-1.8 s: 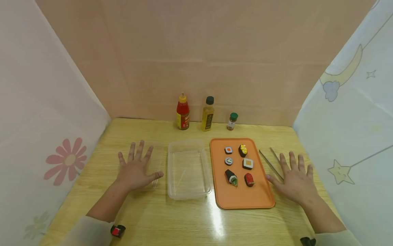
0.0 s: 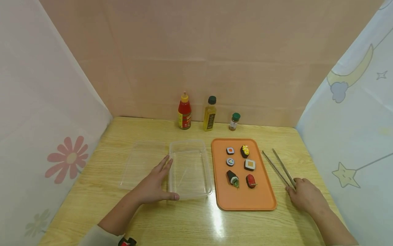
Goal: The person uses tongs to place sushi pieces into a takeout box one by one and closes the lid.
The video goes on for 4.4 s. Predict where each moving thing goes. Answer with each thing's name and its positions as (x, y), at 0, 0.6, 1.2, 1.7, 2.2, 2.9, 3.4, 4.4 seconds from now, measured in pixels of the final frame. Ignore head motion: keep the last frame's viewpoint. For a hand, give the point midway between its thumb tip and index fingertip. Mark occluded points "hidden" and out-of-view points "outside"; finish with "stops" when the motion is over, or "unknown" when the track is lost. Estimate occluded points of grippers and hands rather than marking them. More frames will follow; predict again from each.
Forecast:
metal tongs: (281, 169) (281, 168) (284, 164) (280, 162) (271, 161) (259, 163) (253, 165) (250, 164)
right hand: (298, 186) (299, 180) (300, 179) (293, 175) (284, 174) (272, 175) (266, 176) (261, 175)

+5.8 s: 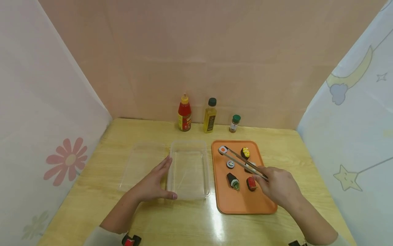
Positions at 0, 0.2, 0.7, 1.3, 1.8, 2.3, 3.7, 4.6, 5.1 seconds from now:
metal tongs: (245, 164) (244, 164) (241, 162) (234, 159) (227, 159) (218, 160) (202, 159) (199, 157) (200, 155)
square sushi roll with red center: (223, 150) (220, 150) (216, 148) (208, 146) (201, 148) (194, 150) (182, 153) stops
right hand: (259, 175) (258, 175) (254, 174) (247, 170) (238, 170) (230, 170) (213, 166) (209, 164) (211, 162)

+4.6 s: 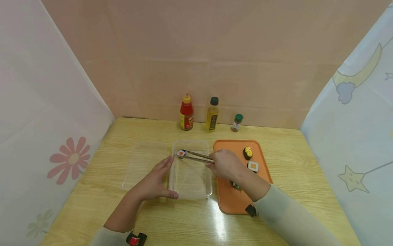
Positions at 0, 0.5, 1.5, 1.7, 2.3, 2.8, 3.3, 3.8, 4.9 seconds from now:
metal tongs: (201, 157) (202, 155) (225, 152) (228, 153) (240, 156) (250, 164) (257, 170) (260, 174) (256, 167)
round sushi roll with white patterned top: (232, 164) (232, 164) (232, 164) (232, 164) (232, 164) (232, 164) (232, 164) (232, 163) (226, 155)
right hand: (210, 163) (213, 162) (239, 161) (243, 161) (254, 167) (266, 173) (273, 179) (275, 183) (271, 177)

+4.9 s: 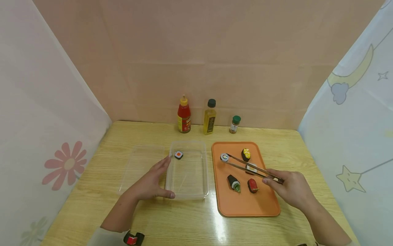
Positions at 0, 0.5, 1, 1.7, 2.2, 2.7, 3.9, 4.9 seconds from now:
metal tongs: (254, 169) (248, 164) (240, 162) (226, 162) (215, 163) (208, 164) (200, 163) (207, 163)
round sushi roll with white patterned top: (224, 158) (218, 153) (209, 153) (196, 156) (188, 159) (182, 162) (178, 167) (178, 168)
right hand: (269, 179) (263, 173) (254, 171) (240, 169) (229, 169) (221, 168) (212, 165) (222, 166)

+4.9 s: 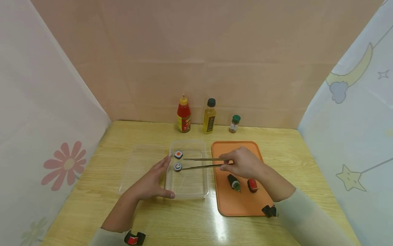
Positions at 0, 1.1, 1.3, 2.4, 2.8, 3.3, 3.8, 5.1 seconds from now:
metal tongs: (207, 163) (224, 169) (228, 170) (251, 179) (255, 184) (258, 188) (261, 191) (262, 186)
cone sushi with green filling: (233, 182) (233, 182) (233, 182) (233, 182) (233, 182) (233, 182) (234, 182) (233, 174)
right hand: (222, 166) (241, 176) (245, 177) (268, 190) (272, 194) (276, 199) (278, 203) (278, 196)

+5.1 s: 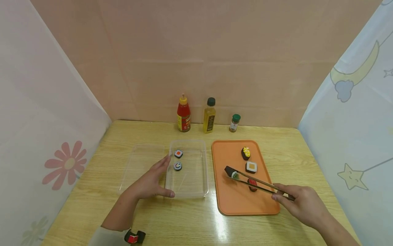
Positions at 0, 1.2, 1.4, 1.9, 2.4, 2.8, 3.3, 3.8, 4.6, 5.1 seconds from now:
metal tongs: (262, 185) (247, 175) (242, 174) (232, 174) (220, 175) (214, 176) (209, 177) (203, 179) (200, 181) (203, 179)
cone sushi with green filling: (232, 173) (216, 166) (212, 166) (203, 168) (192, 172) (188, 174) (183, 177) (180, 181) stops
right hand: (278, 196) (264, 185) (261, 183) (247, 182) (236, 182) (230, 182) (223, 182) (216, 182) (214, 184) (218, 183)

